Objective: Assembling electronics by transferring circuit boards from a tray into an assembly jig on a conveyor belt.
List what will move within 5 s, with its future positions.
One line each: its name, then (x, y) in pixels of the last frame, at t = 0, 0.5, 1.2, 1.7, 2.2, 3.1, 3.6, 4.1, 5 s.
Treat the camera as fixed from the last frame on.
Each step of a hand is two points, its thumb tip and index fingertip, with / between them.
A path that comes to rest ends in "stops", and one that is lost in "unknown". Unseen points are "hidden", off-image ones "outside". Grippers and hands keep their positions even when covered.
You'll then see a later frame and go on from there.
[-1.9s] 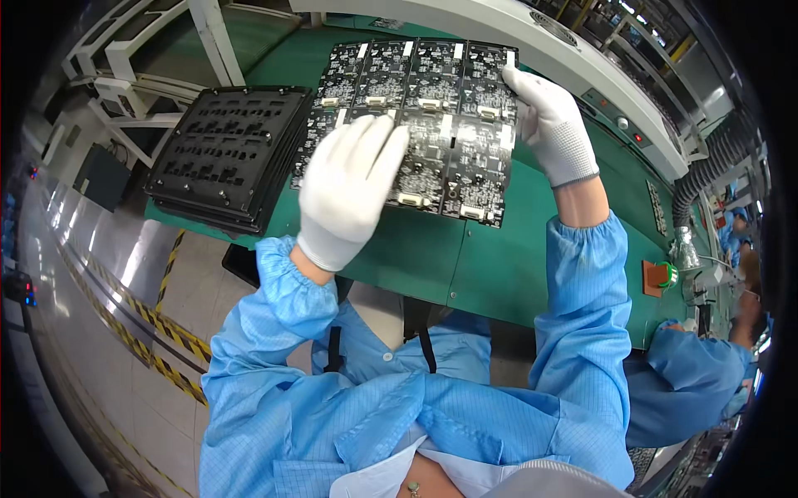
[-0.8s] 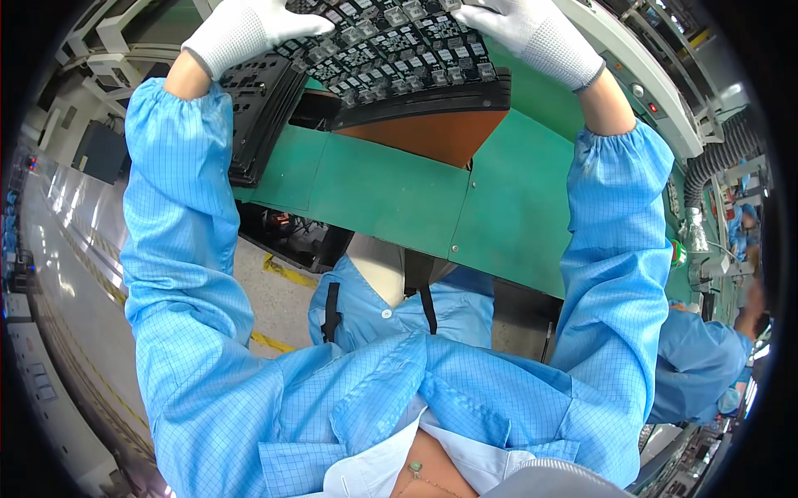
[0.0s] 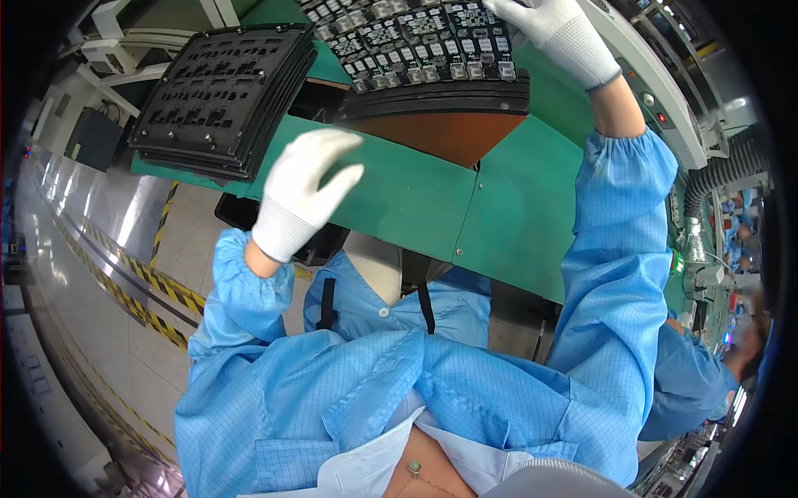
black circuit board panel half: (368, 44) (411, 53) (527, 81) (632, 205) (624, 219) (597, 147) (579, 101) (566, 73) (599, 104)
black circuit board panel half: (461, 35) (483, 45) (648, 167) (705, 267) (685, 269) (629, 140) (657, 155) stops
left hand: (355, 169)/(353, 143) (366, 186)/(365, 162) (463, 44)/(499, 39) (627, 176)/(629, 164) (620, 178)/(610, 172) (577, 163)/(583, 153) (587, 95)/(584, 94) (567, 110)/(560, 89) (545, 177)/(544, 169)
right hand: (491, 1)/(508, 17) (516, 41)/(509, 35) (641, 166)/(629, 171) (681, 238)/(696, 221) (645, 213)/(650, 208) (611, 147)/(614, 144) (565, 162)/(566, 160) (562, 164)/(561, 163) (541, 137)/(544, 141)

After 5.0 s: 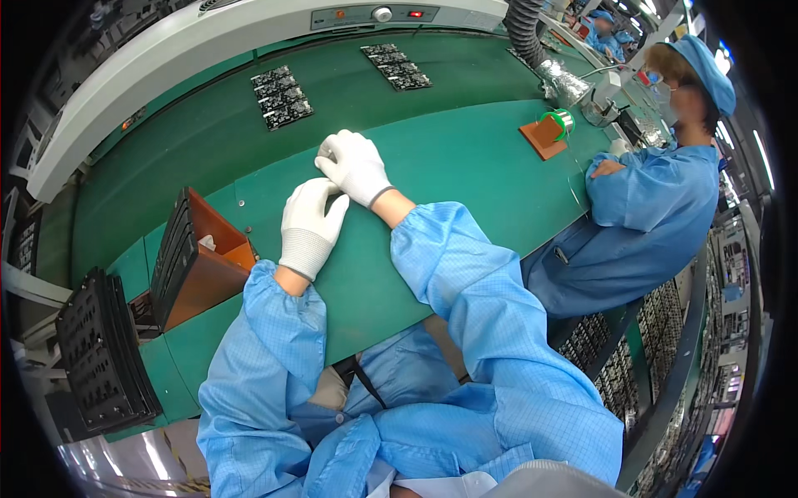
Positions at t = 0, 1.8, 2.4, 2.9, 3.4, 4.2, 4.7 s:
right hand: (319, 162)/(326, 160) (322, 167)/(324, 165) (322, 168)/(324, 165) (322, 168)/(324, 165) (322, 169)/(325, 166) (311, 165)/(311, 167) (303, 167)/(304, 169)

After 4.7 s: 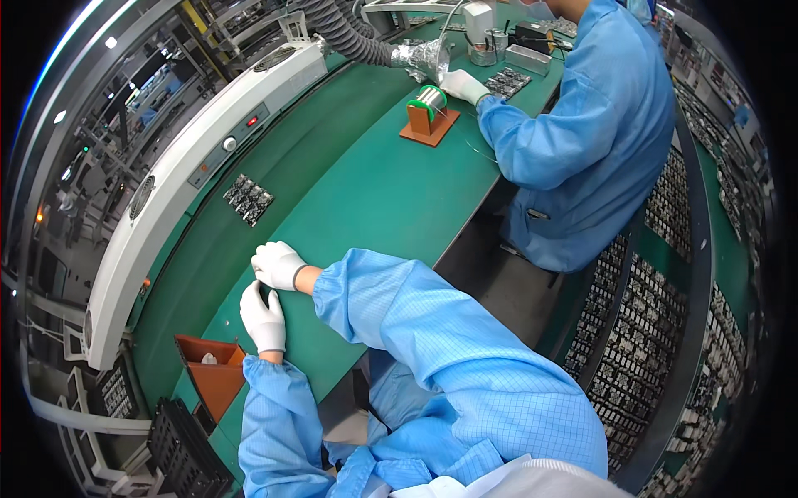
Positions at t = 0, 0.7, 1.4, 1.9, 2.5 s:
right hand: (258, 273)/(261, 273) (270, 260)/(272, 257) (262, 267)/(265, 264) (263, 275)/(266, 273) (263, 291)/(261, 285)

